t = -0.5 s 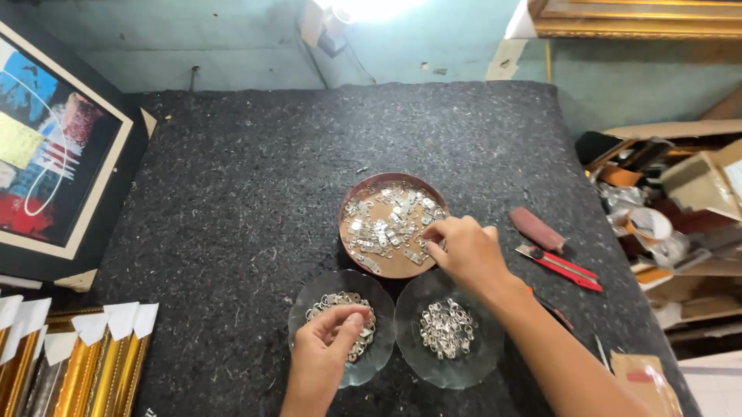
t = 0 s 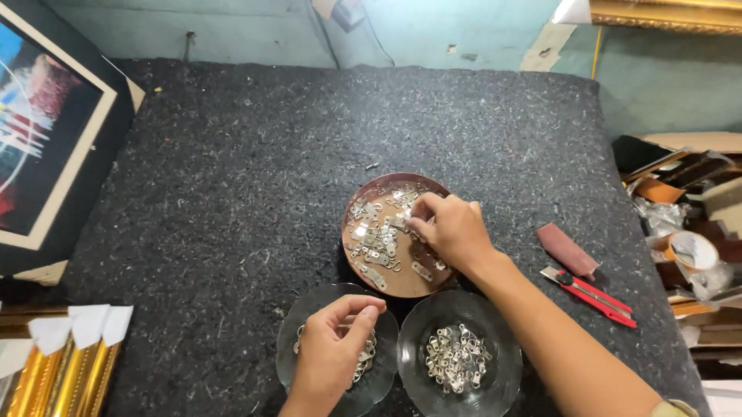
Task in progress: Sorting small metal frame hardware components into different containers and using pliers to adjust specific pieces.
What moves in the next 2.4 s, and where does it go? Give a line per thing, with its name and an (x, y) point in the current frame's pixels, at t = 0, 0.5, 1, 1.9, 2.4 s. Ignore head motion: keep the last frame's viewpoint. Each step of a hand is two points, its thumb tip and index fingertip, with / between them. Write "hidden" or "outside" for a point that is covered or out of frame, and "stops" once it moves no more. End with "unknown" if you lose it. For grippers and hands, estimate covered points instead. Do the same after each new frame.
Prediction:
small silver metal hanger piece: (408, 219) (418, 231) (418, 234) hidden hidden
small silver metal hanger piece: hidden hidden hidden (391, 227) (393, 252)
left hand: (373, 308)/(386, 307) (382, 286)/(392, 287) (362, 243)/(366, 238) (395, 230)/(396, 228) (395, 259)/(394, 247)
right hand: (408, 221)/(416, 220) (417, 240)/(422, 230) (422, 240)/(424, 232) (418, 244)/(426, 242) (414, 251)/(426, 248)

